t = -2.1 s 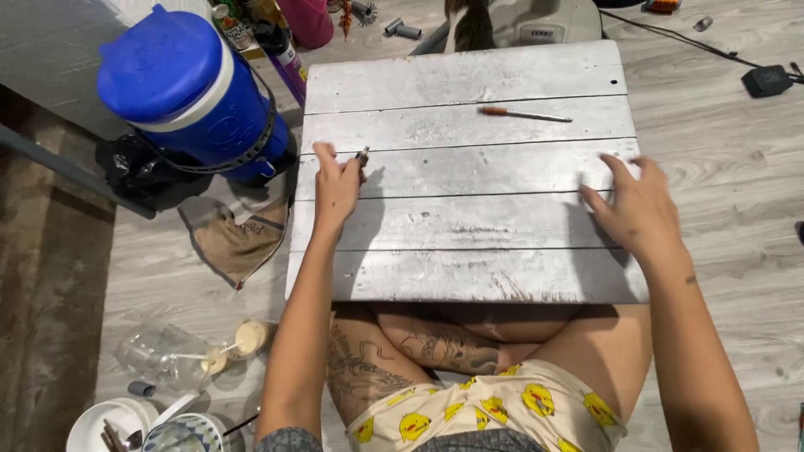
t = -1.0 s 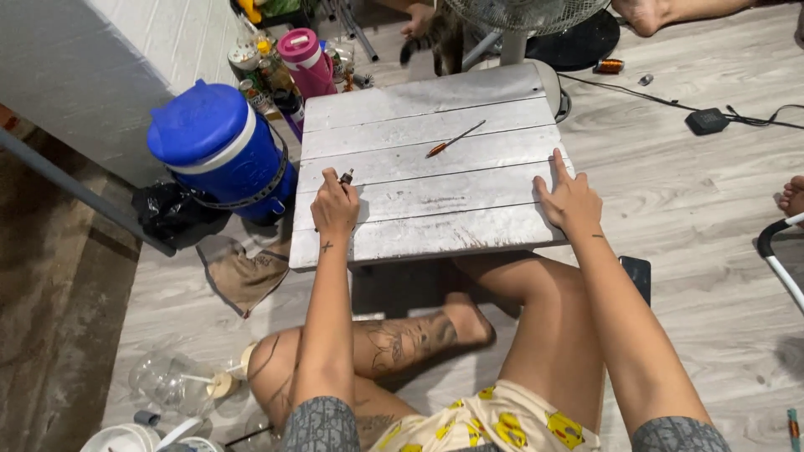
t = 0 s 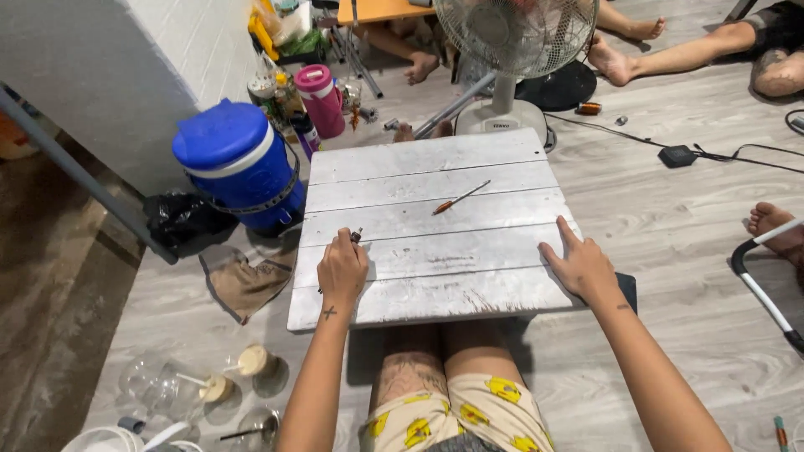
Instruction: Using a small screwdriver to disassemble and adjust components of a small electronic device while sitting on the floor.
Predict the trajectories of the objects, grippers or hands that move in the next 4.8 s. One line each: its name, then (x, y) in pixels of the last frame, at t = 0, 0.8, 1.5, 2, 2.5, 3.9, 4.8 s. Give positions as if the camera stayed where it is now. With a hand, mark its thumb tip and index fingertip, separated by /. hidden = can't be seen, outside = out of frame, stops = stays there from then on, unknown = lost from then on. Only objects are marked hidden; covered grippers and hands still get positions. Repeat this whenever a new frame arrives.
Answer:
low white wooden plank table: (433, 223) (444, 272) stops
small motor rotor with copper windings: (353, 241) (363, 306) (392, 229) (392, 243) (395, 248) (403, 270) (416, 289)
left hand: (353, 246)/(350, 238) (367, 314)/(362, 300) (398, 233)/(391, 220) (391, 239)/(386, 227) (390, 243)/(385, 231) (405, 261)/(403, 246) (421, 274)/(421, 255)
right hand: (540, 241)/(560, 222) (568, 305)/(608, 278) (415, 257)/(408, 202) (403, 259)/(403, 237) (397, 272)/(406, 254) (421, 267)/(415, 263) (434, 263)/(430, 261)

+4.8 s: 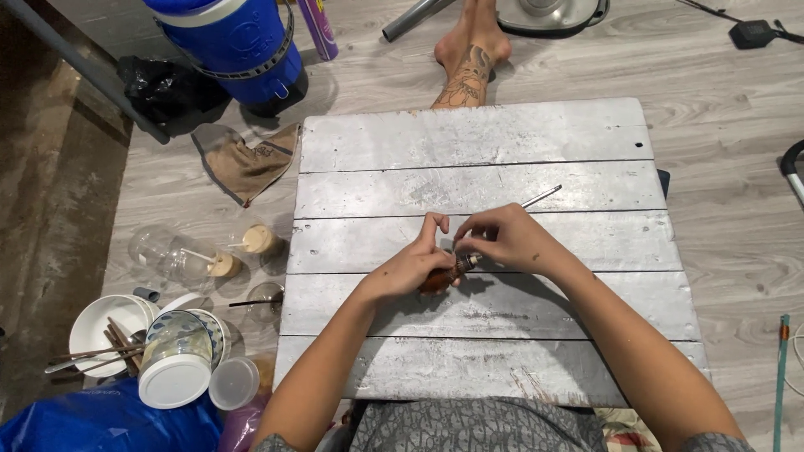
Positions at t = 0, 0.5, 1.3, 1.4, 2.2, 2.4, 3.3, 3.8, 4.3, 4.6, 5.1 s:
small motor rotor with copper windings: (441, 276) (422, 248) (439, 272) (434, 267) (441, 278) (432, 263) (430, 267) (413, 260) (413, 250) (410, 259) (442, 264)
left hand: (449, 258)/(450, 234) (421, 224)/(419, 206) (448, 263)/(443, 240) (439, 251)/(434, 230) (445, 274)/(446, 255) (436, 250)/(435, 239) (436, 251)/(431, 234) (425, 232)/(422, 218) (416, 231)/(411, 210) (415, 241)/(414, 215) (432, 257)/(434, 238)
right hand: (466, 244)/(460, 240) (447, 252)/(447, 250) (456, 242)/(456, 238) (454, 251)/(453, 246) (453, 243)/(455, 242) (449, 248)/(448, 246) (449, 244)/(450, 240) (450, 244)/(447, 243) (440, 259)/(445, 259) (448, 254)/(448, 251) (448, 251)/(456, 250)

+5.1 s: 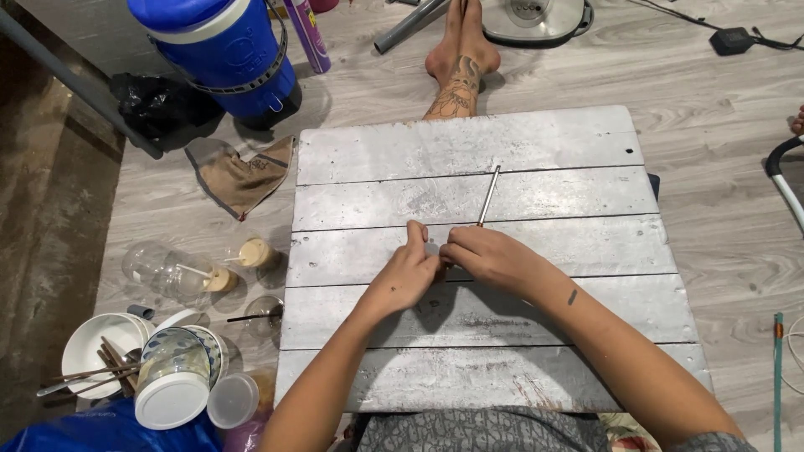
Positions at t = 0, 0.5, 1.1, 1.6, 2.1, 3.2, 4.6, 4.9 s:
small motor rotor with copper windings: (438, 269) (401, 225) (379, 229) (308, 218) (237, 226) (407, 227) (418, 243) (424, 249)
thin pen-like tool with orange end: (485, 206) (485, 206) (504, 183) (563, 195) (631, 194) (626, 202) stops
left hand: (428, 262)/(430, 243) (409, 232)/(416, 234) (380, 214)/(391, 212) (302, 195)/(310, 192) (220, 207)/(224, 208) (413, 231)/(401, 203) (436, 258)/(413, 214) (438, 269)/(421, 218)
right hand: (443, 255)/(451, 255) (451, 249)/(449, 235) (459, 221)/(454, 214) (496, 200)/(490, 190) (570, 167)/(558, 158) (433, 239)/(433, 236) (440, 259)/(440, 259) (448, 250)/(445, 250)

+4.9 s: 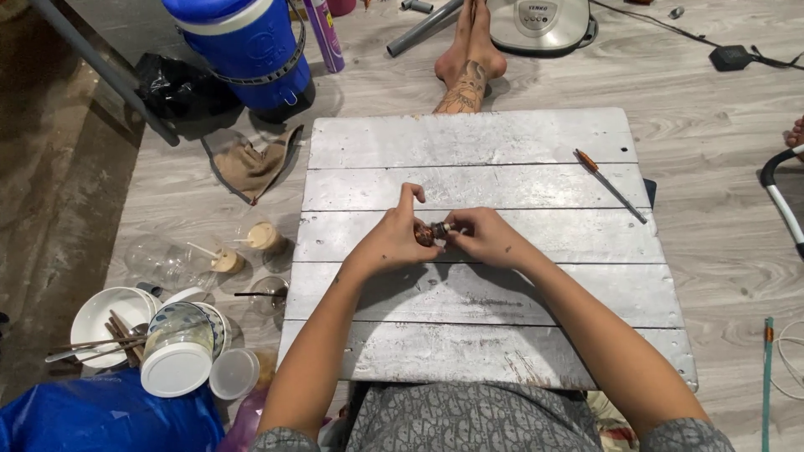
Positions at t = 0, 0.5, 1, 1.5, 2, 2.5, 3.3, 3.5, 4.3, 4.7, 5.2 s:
small motor rotor with copper windings: (426, 234) (431, 239) (407, 231) (417, 235) (432, 251) (451, 264) (419, 219) (423, 214) (436, 233) (425, 224) (447, 261)
left hand: (438, 251)/(424, 203) (447, 259)/(431, 211) (408, 205)/(409, 186) (412, 233)/(414, 195) (435, 267)/(438, 223) (446, 280)/(462, 223) (425, 232)/(418, 165) (428, 232)/(424, 160) (437, 250)/(437, 165) (433, 236)/(417, 159) (452, 280)/(459, 191)
right hand: (448, 236)/(445, 237) (441, 230)/(442, 228) (442, 232)/(439, 232) (447, 233)/(446, 235) (455, 239)/(451, 236) (459, 224)/(461, 225) (450, 227)/(447, 223) (452, 220)/(448, 221) (455, 235)/(452, 235) (460, 230)/(458, 226) (464, 232)/(463, 226)

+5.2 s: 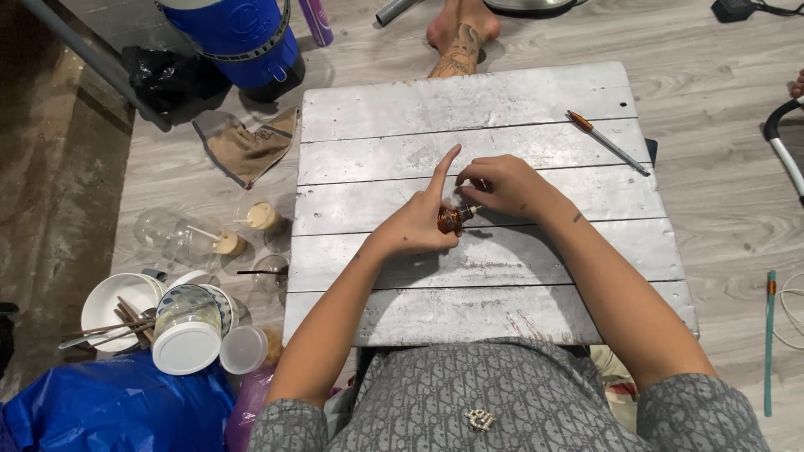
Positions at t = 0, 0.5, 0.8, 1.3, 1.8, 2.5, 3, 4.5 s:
small motor rotor with copper windings: (448, 218) (430, 193) (418, 178) (447, 208) (425, 186) (436, 218) (422, 189) (423, 179)
left hand: (453, 236)/(458, 146) (444, 209)/(421, 129) (428, 190)/(406, 111) (449, 224)/(454, 132) (434, 201)/(413, 121) (437, 239)/(449, 147) (433, 209)/(412, 125) (433, 188)/(410, 118)
right hand: (465, 190)/(463, 184) (450, 207)/(447, 203) (457, 188)/(457, 183) (466, 164)/(466, 168) (447, 203)/(451, 205) (453, 187)/(452, 184) (448, 201)/(450, 199) (455, 166)/(447, 165)

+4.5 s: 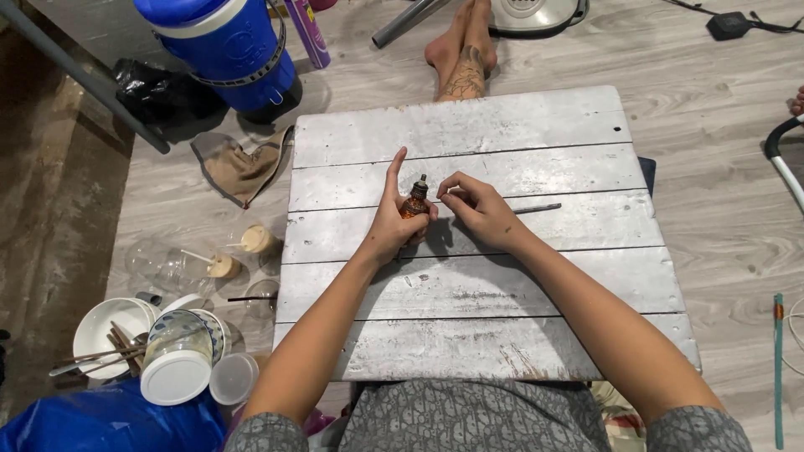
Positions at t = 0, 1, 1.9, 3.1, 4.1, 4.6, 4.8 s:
small motor rotor with copper windings: (415, 210) (411, 193) (436, 240) (434, 245) (423, 228) (393, 210) (392, 205)
left hand: (425, 219)/(401, 147) (418, 200)/(404, 163) (441, 249)/(437, 195) (441, 261)/(431, 210) (441, 239)/(420, 200) (407, 215)/(381, 190) (403, 208)/(382, 181)
right hand: (447, 197)/(439, 197) (423, 245)/(419, 240) (450, 201)/(449, 201) (465, 235)/(450, 228) (476, 233)/(478, 226) (645, 210)/(664, 183) (622, 182)/(653, 155)

